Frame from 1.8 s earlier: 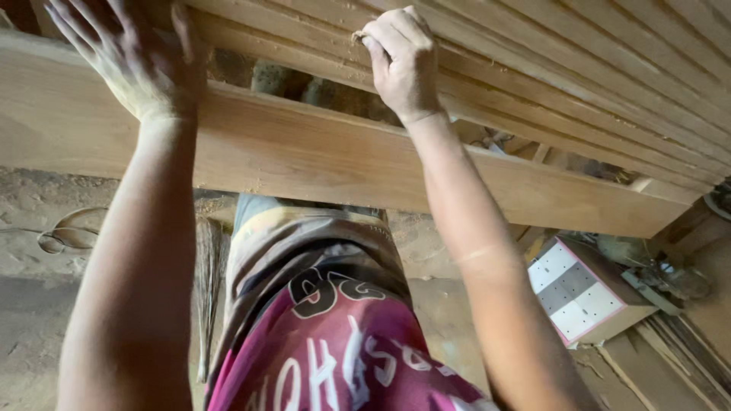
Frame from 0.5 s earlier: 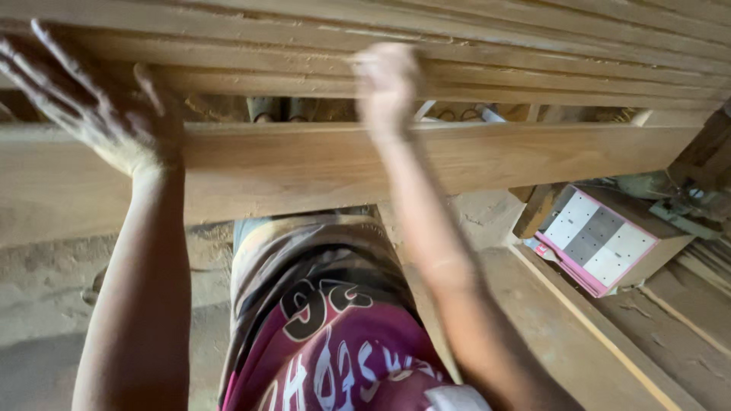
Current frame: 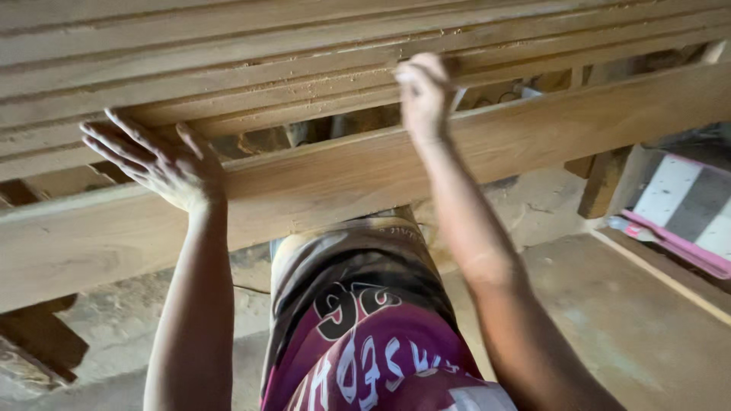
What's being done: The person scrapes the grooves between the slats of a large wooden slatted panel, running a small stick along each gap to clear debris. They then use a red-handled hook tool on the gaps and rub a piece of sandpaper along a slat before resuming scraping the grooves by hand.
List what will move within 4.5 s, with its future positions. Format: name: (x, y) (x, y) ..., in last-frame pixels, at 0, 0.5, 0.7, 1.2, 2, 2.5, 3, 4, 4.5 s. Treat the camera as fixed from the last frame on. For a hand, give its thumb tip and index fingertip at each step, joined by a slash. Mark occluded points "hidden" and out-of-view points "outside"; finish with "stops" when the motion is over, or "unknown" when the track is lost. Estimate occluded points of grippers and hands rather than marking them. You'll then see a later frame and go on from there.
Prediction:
small folded sandpaper strip: (399, 70) (459, 61) (454, 52) (433, 48) (471, 40) (459, 43) (441, 45) (374, 59) (371, 62)
left hand: (171, 112)/(92, 101) (181, 115)/(105, 102) (305, 111)/(264, 71) (380, 82)/(329, 63) (386, 78)/(332, 59) (387, 81)/(333, 63) (386, 79)/(332, 61) (389, 82)/(333, 62) (384, 92)/(329, 67)
right hand: (403, 64)/(403, 61) (461, 49)/(466, 52) (461, 48)/(460, 50) (444, 37)/(440, 42) (462, 33)/(459, 37) (456, 40)/(454, 43) (454, 43)/(453, 46) (396, 57)/(396, 55) (403, 53)/(398, 58)

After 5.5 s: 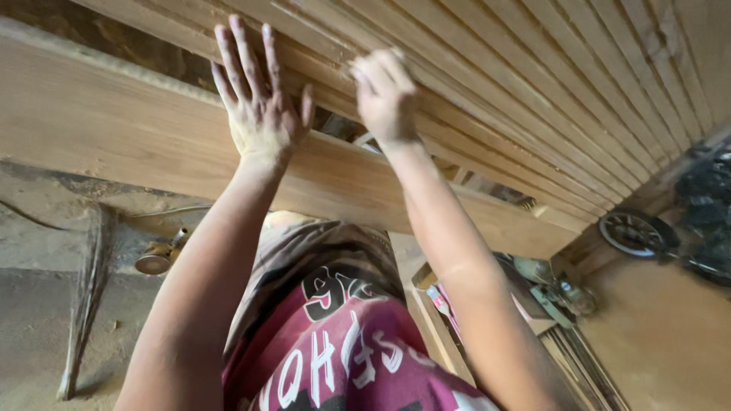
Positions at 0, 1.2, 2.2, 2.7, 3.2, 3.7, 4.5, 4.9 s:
small folded sandpaper strip: (352, 66) (430, 109) (417, 102) (434, 106) (452, 124) (445, 123) (453, 124) (455, 125)
left hand: (311, 87)/(262, 27) (346, 98)/(298, 65) unknown
right hand: (369, 73)/(371, 75) (441, 114)/(444, 116) (431, 107)/(435, 109) (438, 110)/(442, 113) (449, 118)/(451, 121) (443, 119)/(445, 122) (449, 117)/(450, 118) (450, 114)/(449, 115)

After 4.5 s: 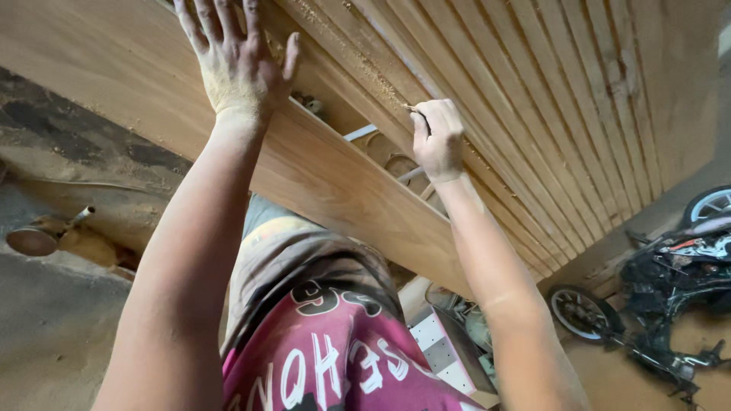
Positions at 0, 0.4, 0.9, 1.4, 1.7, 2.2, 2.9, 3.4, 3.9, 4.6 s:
small folded sandpaper strip: (410, 108) (412, 109) (399, 88) (379, 69) (378, 77) (396, 93) (385, 81) (397, 92) (386, 83) (391, 82)
right hand: (407, 100)/(407, 99) (408, 95)/(407, 95) (406, 90)/(405, 93) (397, 85)/(398, 86) (397, 90)/(398, 90) (408, 98)/(408, 101) (401, 93)/(402, 95) (390, 83)/(390, 86) (390, 85)/(389, 88) (396, 85)/(395, 89)

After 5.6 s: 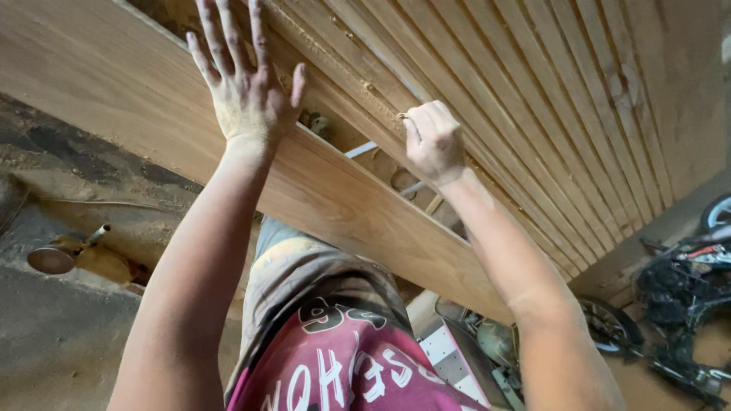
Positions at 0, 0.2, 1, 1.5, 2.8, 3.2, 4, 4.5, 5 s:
small folded sandpaper strip: (403, 116) (377, 91) (401, 108) (397, 102) (403, 113) (398, 106) (445, 295) (273, 363) (259, 387)
left hand: (304, 64)/(250, 1) (304, 64)/(248, 1) (305, 61)/(252, 5) (305, 63)/(252, 3) (304, 64)/outside (307, 60)/outside (283, 49)/outside (296, 33)/outside (350, 263)/(379, 253)
right hand: (394, 103)/(395, 106) (390, 104)/(393, 104) (401, 108)/(401, 110) (398, 105)/(398, 109) (396, 109)/(394, 109) (392, 101)/(393, 103) (443, 283)/(442, 282) (284, 359)/(278, 358) (290, 384)/(280, 381)

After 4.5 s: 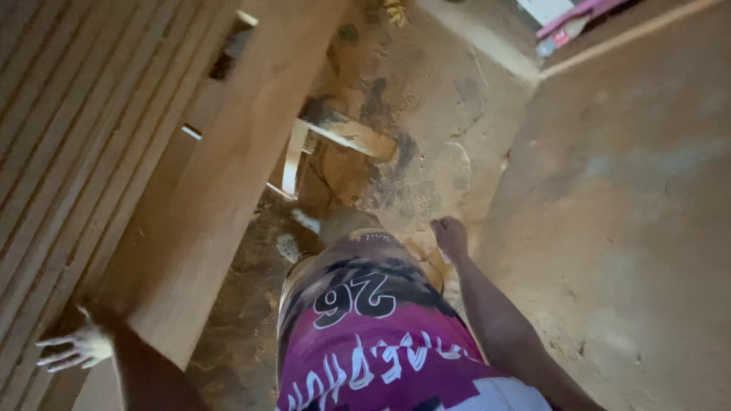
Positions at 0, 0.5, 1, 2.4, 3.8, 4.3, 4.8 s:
small folded sandpaper strip: (435, 226) (475, 231) (519, 150) hidden outside (351, 21) (324, 96)
red-handled air blow gun with metal nozzle: hidden hidden hidden outside (435, 29) (379, 97) (345, 197)
left hand: (85, 284)/(40, 321) (288, 185)/(254, 167) (441, 111)/(431, 80) (462, 2)/(443, 5) (458, 9)/(428, 13) (396, 91)/(393, 104) (365, 187)/(363, 193)
right hand: (429, 218)/(434, 221) (473, 200)/(475, 209) (524, 131)/(520, 131) outside outside (302, 24)/(316, 36) (283, 108)/(294, 113)

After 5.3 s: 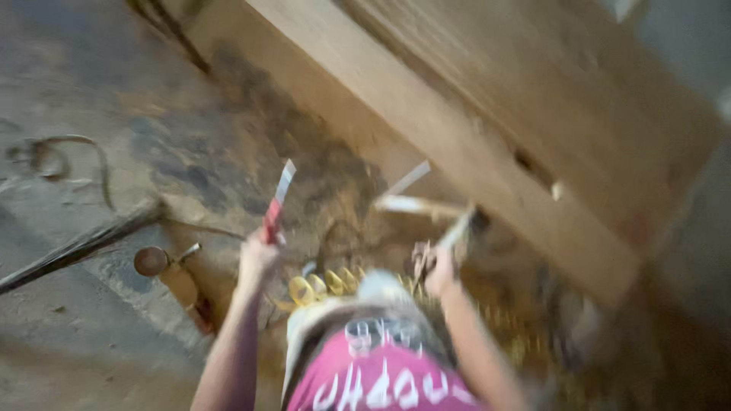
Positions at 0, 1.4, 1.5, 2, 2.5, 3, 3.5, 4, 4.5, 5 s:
small folded sandpaper strip: (423, 265) (443, 79) (438, 73) (430, 68) (449, 74) (452, 65) (448, 68) (427, 61) (413, 45) (438, 53)
red-handled air blow gun with metal nozzle: (274, 213) (315, 29) (288, 18) (326, 34) (297, 25) (298, 28) (299, 24) (297, 31) (292, 29) outside
left hand: (284, 234)/(280, 234) (315, 44)/(309, 48) (296, 36)/(290, 41) (323, 40)/(317, 41) (305, 16)/(283, 16) (302, 23)/(280, 10) (305, 19)/(280, 8) (302, 25)/(275, 9) (301, 25)/(274, 15) (339, 13)/(330, 7)
right hand: (432, 246)/(417, 247) (441, 67)/(438, 83) (435, 63)/(434, 79) (431, 61)/(431, 71) (456, 78)/(451, 70) (452, 64)/(447, 56) (447, 68)/(442, 61) (445, 70)/(438, 60) (428, 53)/(423, 46) (434, 52)/(438, 45)

